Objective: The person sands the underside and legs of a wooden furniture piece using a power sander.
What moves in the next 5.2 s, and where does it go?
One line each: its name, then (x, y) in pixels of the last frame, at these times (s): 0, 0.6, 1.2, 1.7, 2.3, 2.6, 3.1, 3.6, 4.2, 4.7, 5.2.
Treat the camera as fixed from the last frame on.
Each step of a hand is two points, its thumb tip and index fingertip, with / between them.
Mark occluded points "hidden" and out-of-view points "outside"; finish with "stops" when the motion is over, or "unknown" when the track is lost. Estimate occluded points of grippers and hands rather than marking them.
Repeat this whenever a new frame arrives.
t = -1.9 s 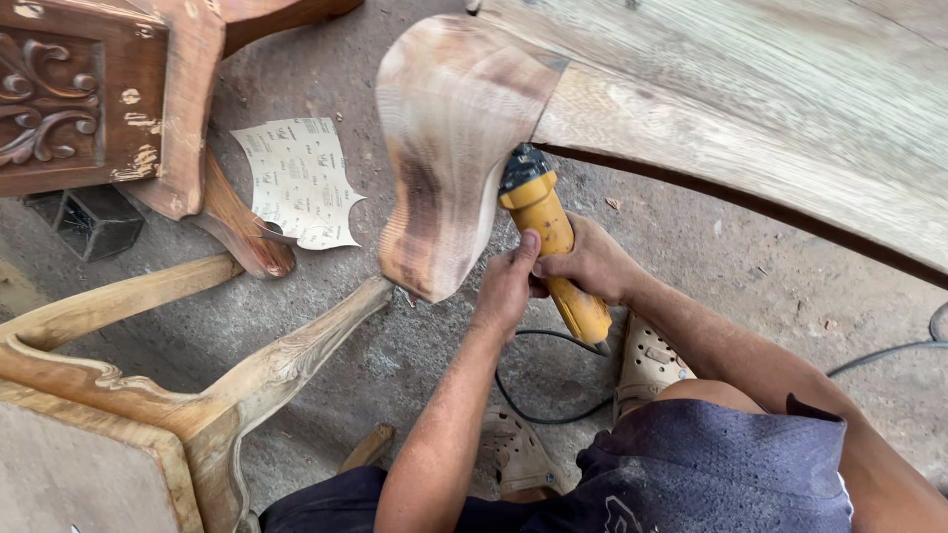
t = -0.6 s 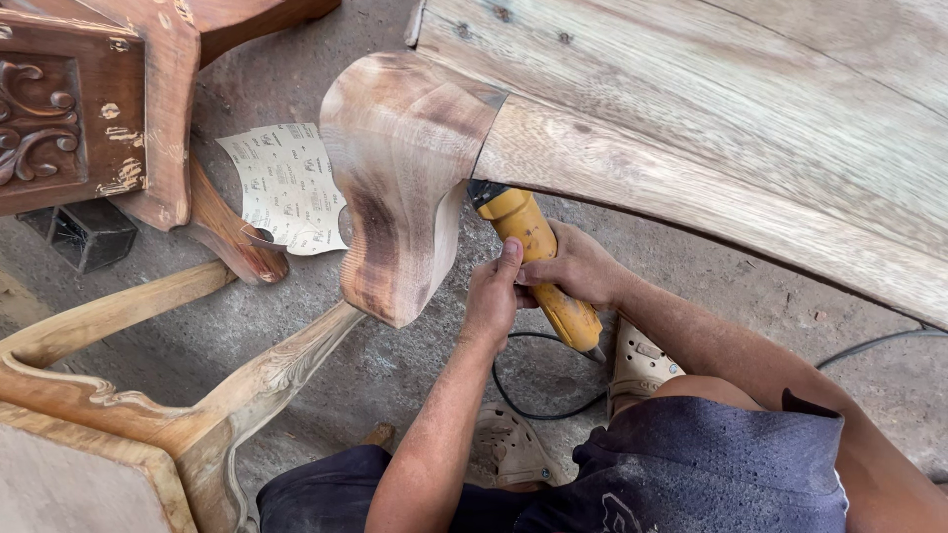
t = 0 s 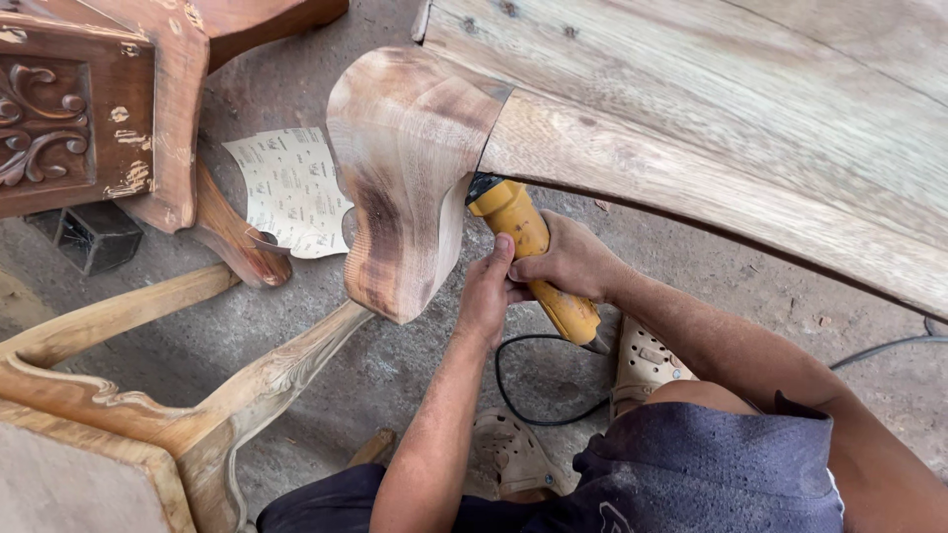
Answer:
yellow corded power sander: (530, 249) (562, 263) (622, 254) (775, 341) (854, 416) (899, 434) outside hidden hidden hidden hidden
left hand: (499, 235)/(535, 250) (562, 349)/(531, 300) (586, 368)/(607, 317) (502, 216)/(466, 149) unknown
right hand: (513, 275)/(525, 236) (558, 312)/(542, 272) (611, 281)/(592, 250) (758, 367)/(730, 311) (863, 434)/(829, 367) (909, 464)/(870, 371) outside/(889, 521) unknown

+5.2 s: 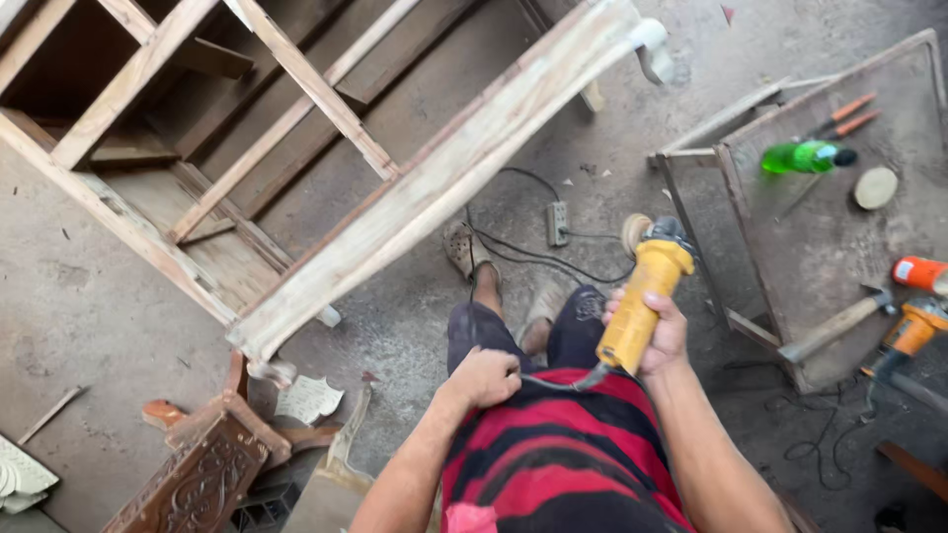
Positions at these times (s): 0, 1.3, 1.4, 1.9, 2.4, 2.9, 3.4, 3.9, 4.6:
yellow corded power sander: (646, 296) (595, 172) (593, 173) (592, 169) (612, 177) (612, 182) (603, 183) (603, 182) (602, 174)
left hand: (516, 386)/(517, 382) (590, 171)/(589, 181) (591, 166)/(590, 175) (591, 159)/(588, 175) (612, 171)/(613, 191) (614, 177)/(608, 194) (606, 177)/(595, 193) (606, 178)/(598, 188) (603, 168)/(598, 189)
right hand: (649, 299)/(626, 286) (589, 179)/(586, 171) (587, 180)/(585, 173) (589, 172)/(584, 166) (607, 181)/(605, 179) (606, 186)/(605, 183) (597, 186)/(593, 181) (594, 188)/(593, 182) (595, 176)/(594, 174)

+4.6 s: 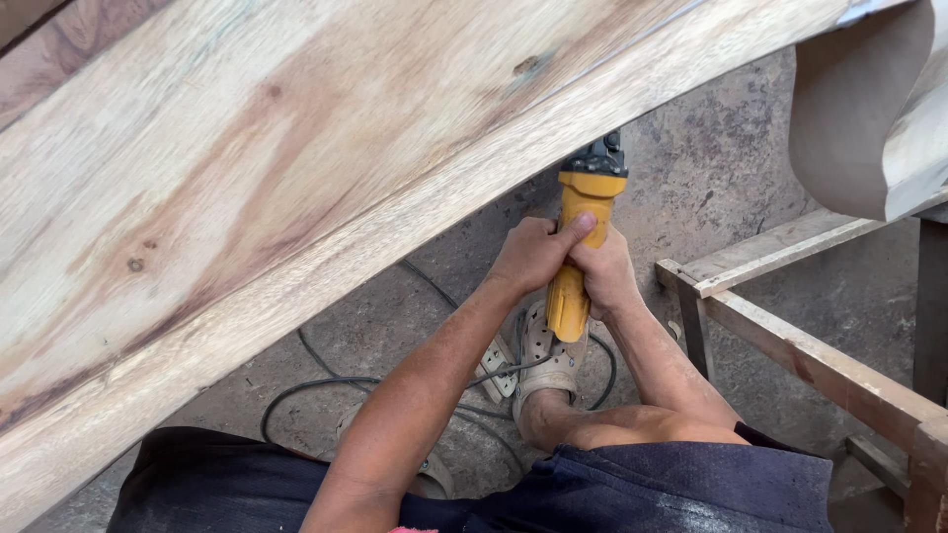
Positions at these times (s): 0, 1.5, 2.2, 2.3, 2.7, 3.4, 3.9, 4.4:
yellow corded power sander: (584, 230) (619, 199) (628, 191) (627, 199) (615, 208) (610, 211) (613, 223) (619, 211)
left hand: (589, 222)/(569, 258) (621, 182)/(618, 214) (625, 171)/(615, 169) (627, 178)/(612, 178) (607, 179)/(605, 176) (601, 179)/(600, 181) (609, 195)/(601, 193) (610, 175)/(609, 174)
right hand: (568, 238)/(565, 225) (606, 206)/(599, 195) (611, 196)/(600, 183) (614, 206)/(602, 191) (598, 212)/(587, 192) (593, 211)/(586, 196) (594, 222)/(585, 217) (605, 211)/(592, 198)

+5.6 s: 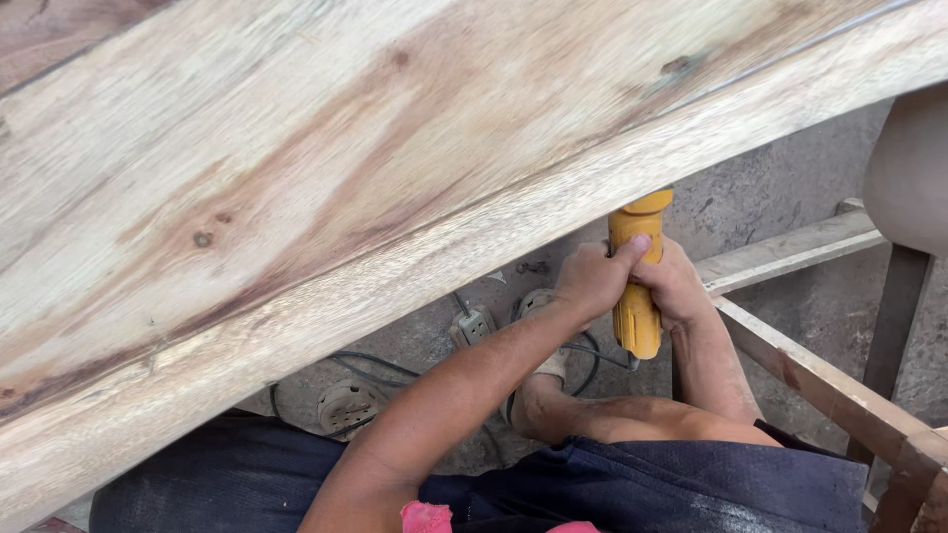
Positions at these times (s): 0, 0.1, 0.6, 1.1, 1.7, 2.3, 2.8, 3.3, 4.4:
yellow corded power sander: (637, 249) (632, 262) (623, 254) (568, 219) (533, 206) (430, 242) (491, 235) (560, 226) (501, 270)
left hand: (642, 239)/(623, 262) (642, 254)/(621, 270) (632, 245)/(609, 267) (585, 216)/(562, 218) (551, 192)/(525, 190) (461, 183)/(449, 171) (452, 203)/(445, 173) (577, 207)/(553, 201) (517, 207)/(511, 198)
right hand: (626, 256)/(617, 241) (616, 269)/(610, 255) (611, 269)/(603, 248) (550, 239)/(543, 211) (520, 212)/(523, 187) (445, 220)/(448, 198) (442, 231)/(438, 208) (547, 235)/(544, 204) (499, 229)/(496, 200)

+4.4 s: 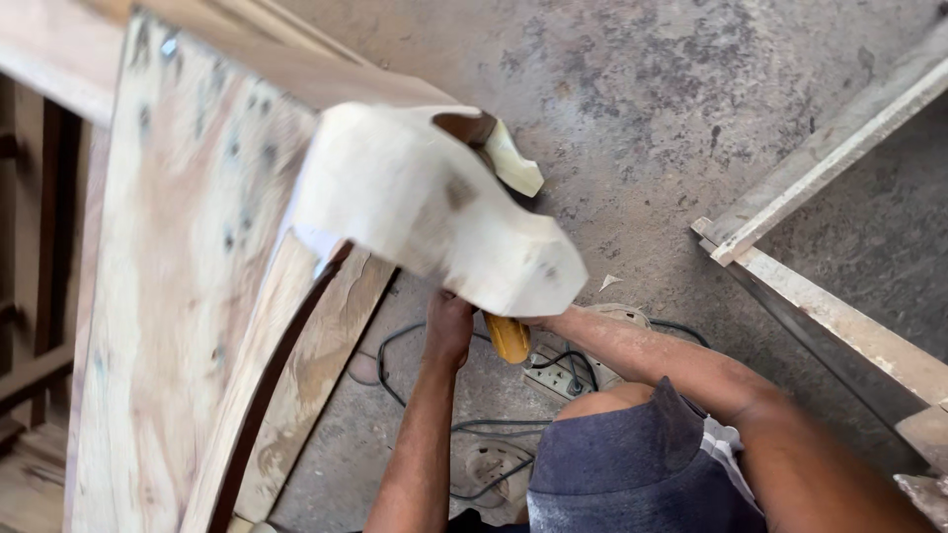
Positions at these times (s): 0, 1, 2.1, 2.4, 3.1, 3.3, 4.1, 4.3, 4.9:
yellow corded power sander: (504, 324) (568, 244) (597, 250) (601, 251) (602, 251) (608, 248) (624, 229) (618, 222) (613, 231)
left hand: (478, 276)/(484, 264) (551, 235)/(558, 226) (579, 215)/(582, 206) (573, 220)/(587, 217) (561, 219)/(571, 208) (579, 226)/(583, 218) (587, 203)/(593, 191) (583, 200)/(594, 188) (585, 216)/(600, 209)
right hand: (480, 296)/(473, 273) (557, 260)/(545, 245) (567, 233)/(557, 226) (570, 249)/(556, 238) (572, 233)/(567, 219) (593, 250)/(581, 236) (593, 229)/(581, 215) (601, 227)/(588, 216) (594, 239)/(576, 221)

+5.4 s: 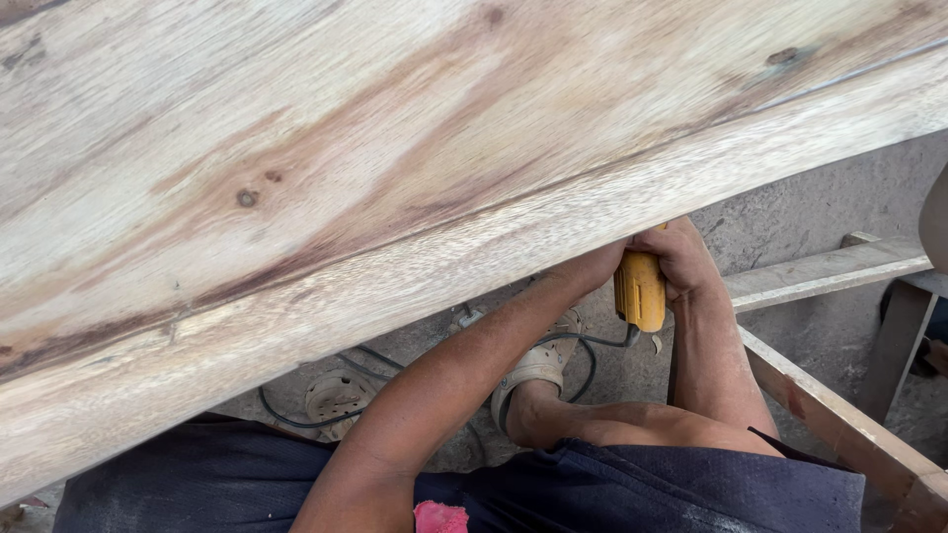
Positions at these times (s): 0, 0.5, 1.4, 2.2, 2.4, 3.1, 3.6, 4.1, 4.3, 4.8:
yellow corded power sander: (640, 256) (647, 250) (657, 240) (663, 237) (656, 252) (641, 277) (648, 240) (650, 221) (654, 228) (647, 269)
left hand: (630, 209)/(623, 209) (654, 231)/(631, 224) (657, 209)/(647, 202) (657, 193)/(648, 186) (661, 227)/(650, 221) (646, 273)/(633, 264) (653, 232)/(632, 225) (655, 206)/(625, 214) (658, 207)/(630, 221) (653, 271)/(630, 268)
right hand: (629, 235)/(618, 210) (639, 260)/(626, 233) (643, 234)/(629, 205) (658, 222)/(646, 192) (649, 251)/(630, 223) (625, 287)/(622, 264) (636, 248)/(627, 224) (640, 229)/(630, 207) (642, 234)/(631, 210) (635, 289)/(623, 262)

